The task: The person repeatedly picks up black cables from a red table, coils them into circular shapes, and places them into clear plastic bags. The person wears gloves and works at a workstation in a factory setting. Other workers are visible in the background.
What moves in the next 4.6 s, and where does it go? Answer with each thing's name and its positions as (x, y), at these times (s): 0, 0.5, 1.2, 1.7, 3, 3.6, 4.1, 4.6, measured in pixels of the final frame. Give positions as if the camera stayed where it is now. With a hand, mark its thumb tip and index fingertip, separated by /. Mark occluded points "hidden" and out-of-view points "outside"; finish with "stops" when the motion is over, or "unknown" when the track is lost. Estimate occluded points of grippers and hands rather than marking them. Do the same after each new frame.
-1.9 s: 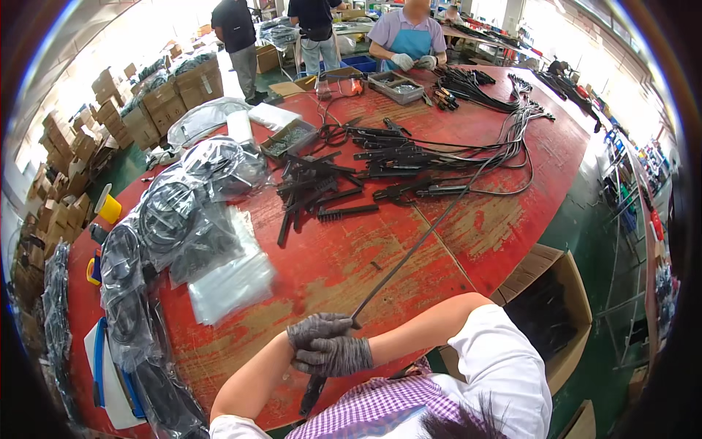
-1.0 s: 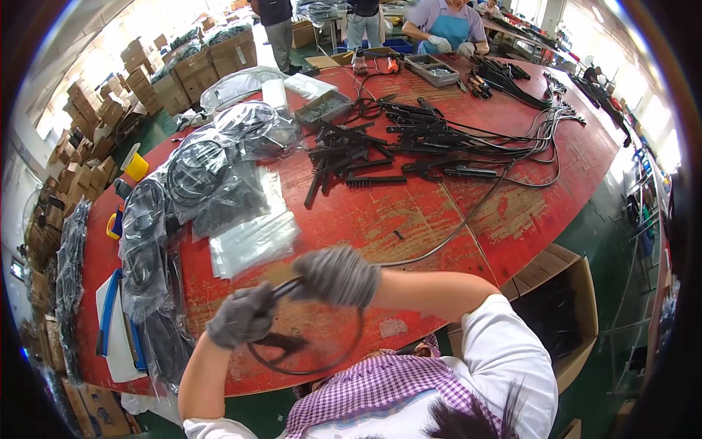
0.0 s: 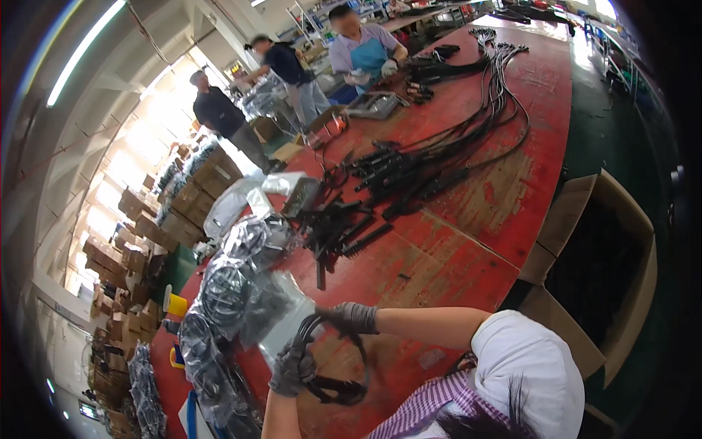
black cable with clamp handle: (332, 360) (352, 354) (361, 367) (362, 371) (367, 377) stops
left hand: (297, 338)/(307, 344) (391, 378)/(382, 378) (364, 357)/(341, 348) (356, 373)/(333, 367) (330, 385)/(327, 384) (325, 367)/(325, 365) (301, 345)/(305, 347) (302, 343)/(297, 338)
right hand: (319, 305)/(325, 323) (361, 327)/(363, 315) (370, 335)/(359, 324) (374, 257)/(368, 248) (314, 327)/(313, 321) (309, 328)/(313, 322) (292, 325)/(301, 319) (297, 320)/(301, 319)

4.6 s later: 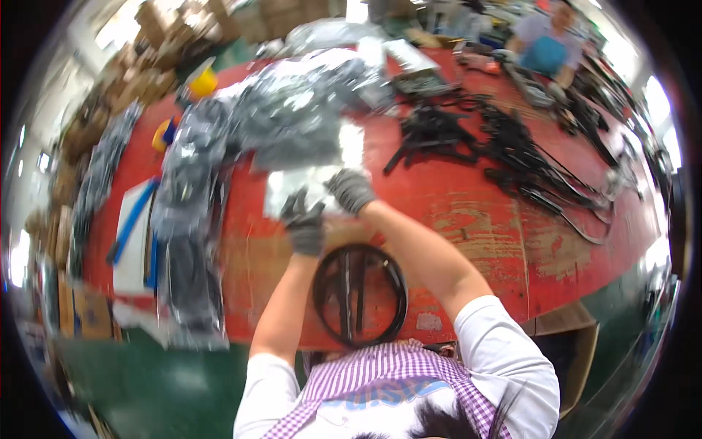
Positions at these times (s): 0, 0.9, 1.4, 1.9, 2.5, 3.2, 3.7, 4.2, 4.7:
black cable with clamp handle: (360, 294) (360, 294) (350, 302) (331, 228) (240, 108) hidden hidden hidden hidden
black wire brush: (361, 291) (361, 291) (355, 305) (338, 232) hidden hidden hidden hidden hidden
clear plastic bag: (318, 195) (366, 242) (347, 292) (326, 214) (245, 113) hidden hidden hidden hidden
black cable with clamp handle: (573, 228) (573, 228) (573, 228) (573, 228) (573, 228) (537, 198) (553, 216) (511, 250) (458, 196)
left hand: (318, 214)/(317, 205) (309, 283)/(318, 269) (322, 353)/(326, 343) (238, 159)/(237, 163) (363, 255)/(359, 244) (397, 312)/(393, 307) (477, 321)/(483, 313) (447, 269)/(449, 274) (215, 196)/(219, 199)
right hand: (327, 186)/(329, 187) (407, 295)/(392, 280) (414, 325)/(391, 320) (392, 119)/(382, 114) (436, 219)/(432, 214) (513, 185)/(523, 172) (509, 227)/(514, 218) (367, 316)/(360, 309) (508, 229)/(514, 231)

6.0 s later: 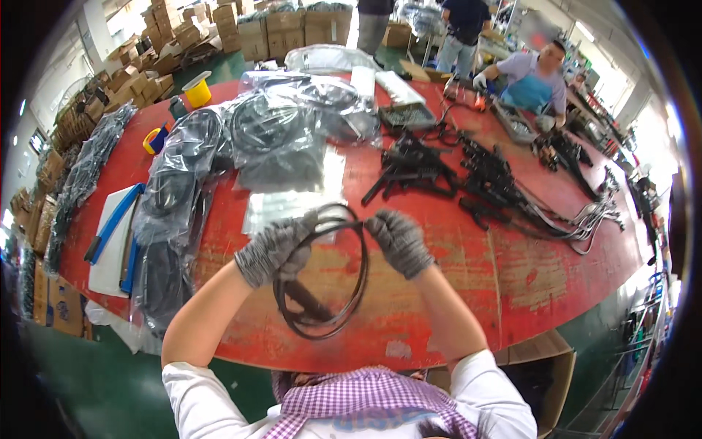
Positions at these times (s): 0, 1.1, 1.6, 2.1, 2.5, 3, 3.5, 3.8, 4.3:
black cable with clamp handle: (321, 271) (334, 309) (335, 319) stops
black wire brush: hidden hidden hidden (385, 201) (340, 309) (338, 321) stops
clear plastic bag: hidden hidden hidden hidden hidden (292, 218) (290, 222) (278, 216) (281, 218)
left hand: (312, 211)/(318, 239) (346, 305)/(328, 274) (323, 318)/(306, 293) (320, 319)/(303, 293) (321, 315)/(307, 289) (308, 306)/(300, 289) (290, 268)/(292, 266) (274, 217)/(281, 228) (290, 234)/(303, 234)
right hand: (361, 228)/(368, 229) (368, 293)/(370, 273) (382, 207)/(392, 196) (376, 246)/(377, 238) (338, 345)/(339, 328) (326, 231)/(329, 227) (307, 217)/(315, 219) (290, 213)/(297, 213) (304, 196)/(307, 200)

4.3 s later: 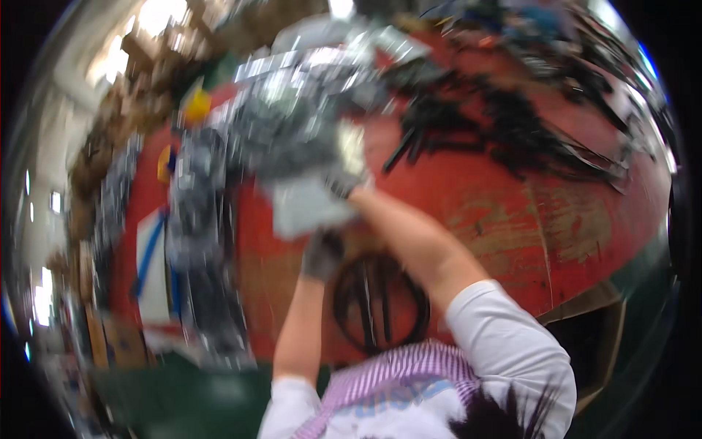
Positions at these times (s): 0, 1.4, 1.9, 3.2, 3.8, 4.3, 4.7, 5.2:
black cable with clamp handle: (380, 304) (380, 304) (380, 304) (358, 328) (274, 111) (302, 81) (302, 81) hidden
black wire brush: (385, 304) (385, 304) (385, 304) (369, 344) (276, 98) hidden hidden hidden
clear plastic bag: (313, 205) (330, 201) (339, 206) (358, 315) (278, 98) (301, 88) (301, 88) hidden
black cable with clamp handle: (553, 172) (553, 172) (553, 172) (553, 172) (553, 172) (553, 172) (556, 177) (522, 226)
left hand: (324, 221)/(338, 217) (336, 232)/(327, 225) (316, 241)/(315, 233) (285, 349)/(288, 343) (196, 115)/(194, 111) (376, 278)/(377, 276) (394, 290)/(395, 285) (440, 235)/(441, 231)
right hand: (332, 176)/(337, 178) (336, 214)/(338, 212) (376, 226)/(372, 218) (452, 302)/(423, 295) (345, 52)/(344, 48) (443, 234)/(441, 230) (524, 163)/(523, 159) (426, 297)/(423, 290)

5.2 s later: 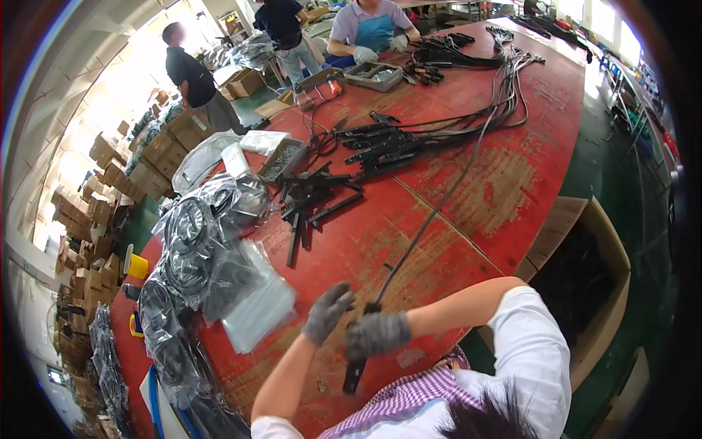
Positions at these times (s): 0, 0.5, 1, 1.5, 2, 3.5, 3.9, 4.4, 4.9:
black cable with clamp handle: (411, 247) (344, 310) (328, 377) (236, 363) (304, 376) (342, 365) (335, 377) stops
black wire brush: (294, 241) (294, 241) (294, 241) (294, 241) (294, 241) (294, 241) (294, 241) (295, 232) (334, 368)
left hand: (348, 298)/(351, 292) (259, 372)/(267, 378) (246, 376)/(255, 374) (171, 395)/(180, 407) (256, 341)/(270, 353) (329, 355)/(300, 343) (334, 374)/(304, 366) (330, 373)/(297, 364) (329, 373)/(296, 364)
right hand: (364, 352)/(357, 349) (347, 312)/(349, 299) (319, 391)/(318, 381) (382, 287)/(390, 276) (298, 327)/(311, 320) (342, 339)/(326, 325) (344, 345)/(332, 333) (291, 254)/(295, 244) (357, 390)/(348, 376)

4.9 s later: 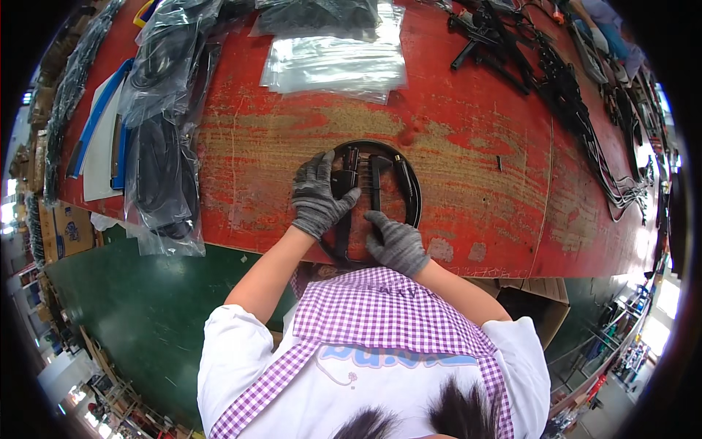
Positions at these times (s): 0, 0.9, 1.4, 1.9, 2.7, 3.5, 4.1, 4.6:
black cable with clamp handle: (367, 203) (368, 204) (368, 204) (368, 204) (368, 204) (368, 204) (444, 290) outside
black wire brush: (375, 195) (372, 206) (372, 206) (372, 206) (372, 206) (372, 206) (458, 294) outside
clear plastic bag: hidden (330, 68) (327, 64) (330, 79) (341, 72) (376, 151) (408, 258) hidden
left hand: (353, 192)/(329, 153) (301, 167)/(301, 159) (316, 116)/(318, 115) (315, 107)/(316, 110) (303, 93)/(307, 85) (293, 208)/(308, 184) (255, 248)/(270, 238) outside
right hand: (370, 237)/(372, 214) (344, 74)/(349, 73) (326, 66)/(337, 68) (358, 65)/(364, 72) (342, 103)/(339, 85) (403, 228)/(399, 220) (511, 244)/(503, 215) outside

